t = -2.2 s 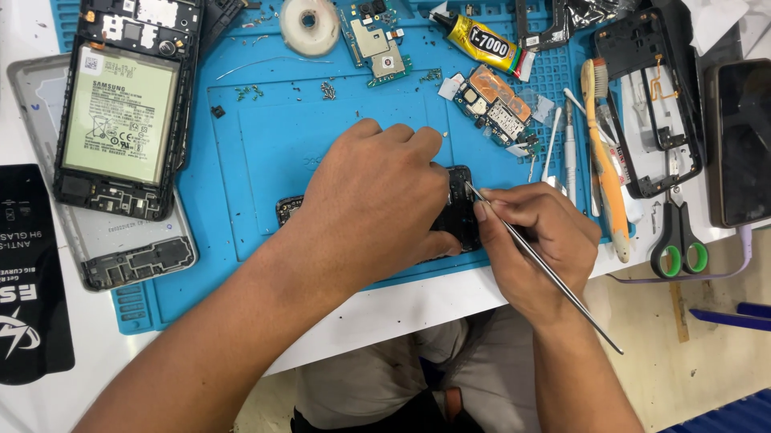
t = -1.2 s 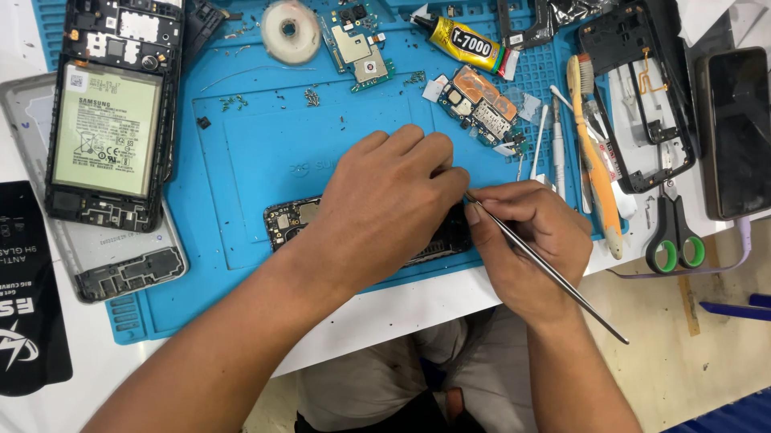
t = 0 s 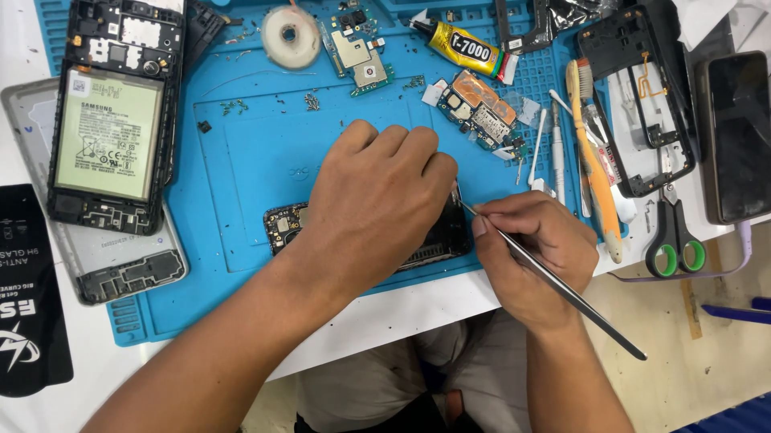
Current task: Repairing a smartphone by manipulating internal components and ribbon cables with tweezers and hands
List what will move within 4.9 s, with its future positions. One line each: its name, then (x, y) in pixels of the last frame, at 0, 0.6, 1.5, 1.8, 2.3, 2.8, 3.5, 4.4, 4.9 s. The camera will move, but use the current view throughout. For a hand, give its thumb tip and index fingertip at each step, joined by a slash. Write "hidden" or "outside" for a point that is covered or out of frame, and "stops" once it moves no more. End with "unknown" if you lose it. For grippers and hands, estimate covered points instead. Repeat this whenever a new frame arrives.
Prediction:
metal tweezers: (551, 279) (546, 272) (529, 270) (533, 259) (555, 204) (563, 196) (564, 204) (572, 214) (564, 214)
left hand: (421, 163)/(420, 192) (458, 168)/(430, 193) (456, 243)/(415, 195) (447, 247)/(415, 197) (444, 256)/(424, 190) (454, 252)/(412, 199) stops
right hand: (480, 215)/(493, 228) (481, 209)/(494, 220) (470, 201)/(483, 217) (469, 195)/(475, 205) (476, 178)/(492, 197) (462, 174)/(475, 186) (469, 176)/(483, 188) (472, 181)/(486, 191) (466, 181)/(482, 193)

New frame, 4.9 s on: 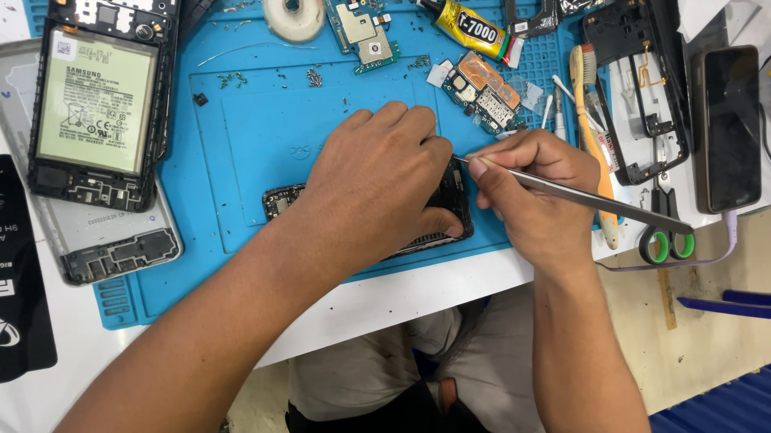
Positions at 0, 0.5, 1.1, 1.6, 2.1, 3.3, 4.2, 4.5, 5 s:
metal tweezers: (572, 194) (571, 194) (557, 218) (570, 200) (567, 203) (572, 196) (550, 210) (574, 204) (566, 216)
right hand: (473, 161)/(490, 173) (471, 163)/(487, 172) (465, 170)/(474, 178) (477, 157)/(492, 170) (466, 166)/(486, 171) (471, 164)/(488, 172) (455, 166)/(465, 162) (477, 164)/(501, 160) (480, 174)/(500, 180)

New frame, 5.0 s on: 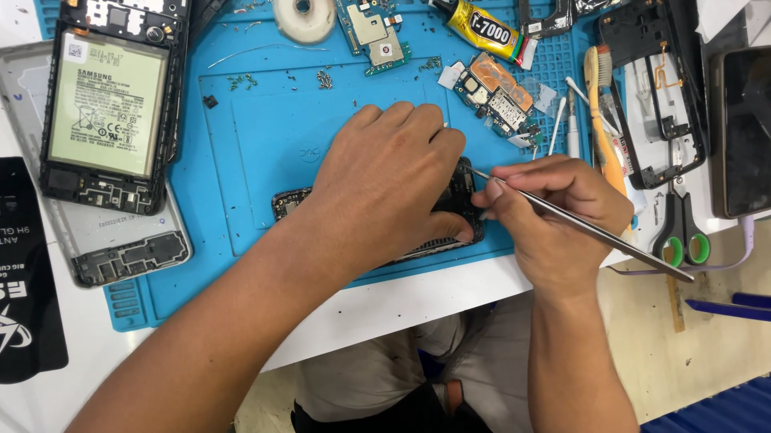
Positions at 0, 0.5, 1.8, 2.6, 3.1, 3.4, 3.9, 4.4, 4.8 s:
metal tweezers: (581, 224) (568, 234) (571, 225) (586, 221) (577, 235) (575, 226) (579, 230) (585, 223) (576, 219)
right hand: (492, 179)/(512, 185) (483, 178)/(495, 188) (487, 173)/(500, 186) (497, 171)/(516, 188) (490, 180)/(505, 195) (491, 177)/(506, 189) (489, 179)/(506, 192) (492, 179)/(513, 194) (489, 171)/(505, 184)

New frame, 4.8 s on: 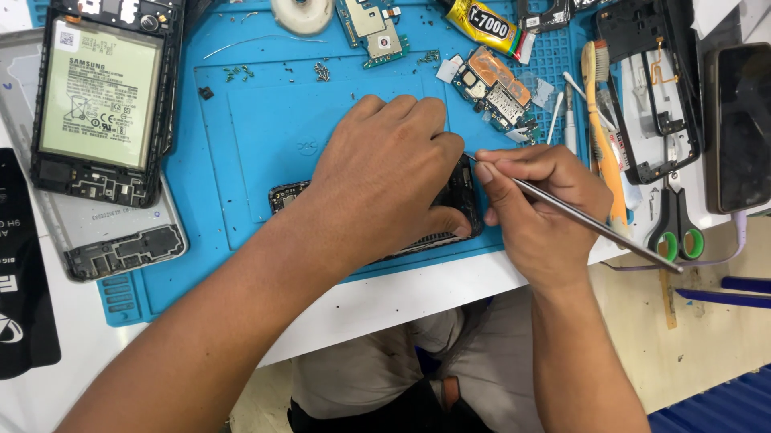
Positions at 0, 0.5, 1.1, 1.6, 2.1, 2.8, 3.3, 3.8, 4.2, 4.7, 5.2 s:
metal tweezers: (572, 213) (582, 196) (579, 194) (587, 194) (584, 193) (596, 186) (598, 202) stops
left hand: (470, 233)/(432, 169) (471, 234)/(439, 164) (470, 230)/(439, 165) (471, 233)/(436, 164) (471, 234)/(438, 163) (469, 234)/(455, 152) (442, 137)/(443, 157) (469, 130)/(447, 149) (463, 126)/(446, 148) (467, 117)/(457, 133) (449, 135)/(442, 165)
right hand: (486, 165)/(502, 179) (484, 160)/(504, 171) (477, 160)/(492, 165) (486, 155)/(507, 169) (481, 159)/(500, 168) (490, 150)/(510, 161) (494, 157)/(510, 170) (490, 160)/(502, 173) stops

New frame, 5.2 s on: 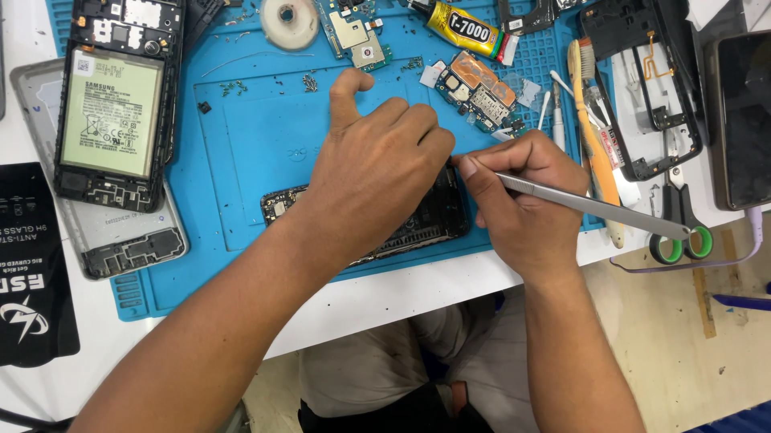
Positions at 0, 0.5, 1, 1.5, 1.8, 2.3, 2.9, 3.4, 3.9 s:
metal tweezers: (569, 200) (568, 201) (568, 201) (566, 202) (566, 203) (566, 199) (570, 212) (574, 285) (615, 361)
opened black smartphone with copper strip: (365, 213) (365, 214) (365, 214) (364, 214) (365, 214) (364, 216) (364, 215) (388, 215) (415, 245)
left hand: (426, 137)/(420, 167) (421, 138)/(416, 151) (432, 129)/(419, 155) (417, 134)/(413, 157) (419, 137)/(411, 154) (444, 140)/(400, 163) (415, 265)/(387, 177) (414, 277)/(436, 201) (436, 328)/(503, 234)
right hand: (465, 159)/(480, 170) (465, 159)/(480, 170) (466, 160)/(479, 172) (465, 161)/(479, 175) (466, 159)/(479, 173) (466, 159)/(479, 172) (489, 158)/(500, 159) (530, 198)/(543, 194) (518, 303)/(508, 281)

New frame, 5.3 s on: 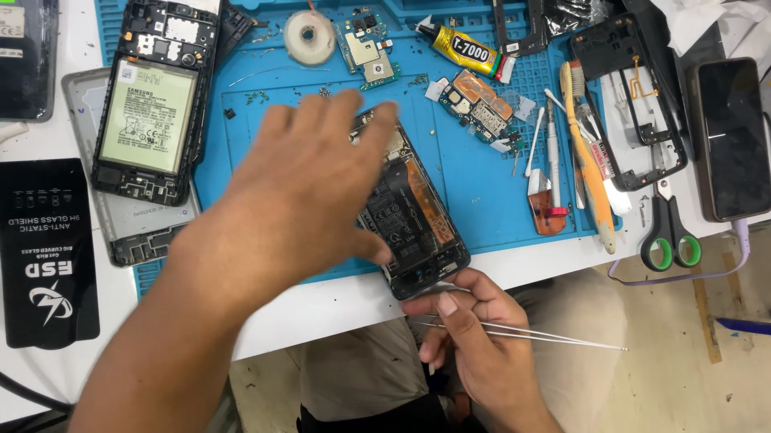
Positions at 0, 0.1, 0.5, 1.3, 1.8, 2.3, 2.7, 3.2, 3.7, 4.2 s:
metal tweezers: (520, 333) (520, 334) (516, 310) (521, 299) (529, 297) (551, 343) (541, 329) (544, 316) (537, 308) (533, 305)
opened black smartphone with copper strip: (406, 204) (395, 204) (390, 198) (392, 186) (392, 184) (385, 179) (383, 165) (390, 164) (392, 171) (392, 170)
left hand: (389, 266)/(390, 104) (364, 237)/(303, 150) (348, 237)/(310, 173) (357, 220)/(316, 144) (359, 219)/(315, 132) (410, 273)/(459, 134) (413, 278)/(432, 117) (415, 208)/(358, 74) (413, 217)/(359, 89) (412, 216)/(351, 92)
right hand: (447, 297)/(445, 294) (441, 303)/(433, 301) (454, 308)/(421, 288) (483, 300)/(428, 275) (474, 302)/(430, 274) (491, 285)/(511, 281) (482, 274)/(499, 272) (481, 267)/(498, 263) (479, 261)/(493, 258) (476, 262)/(496, 258)

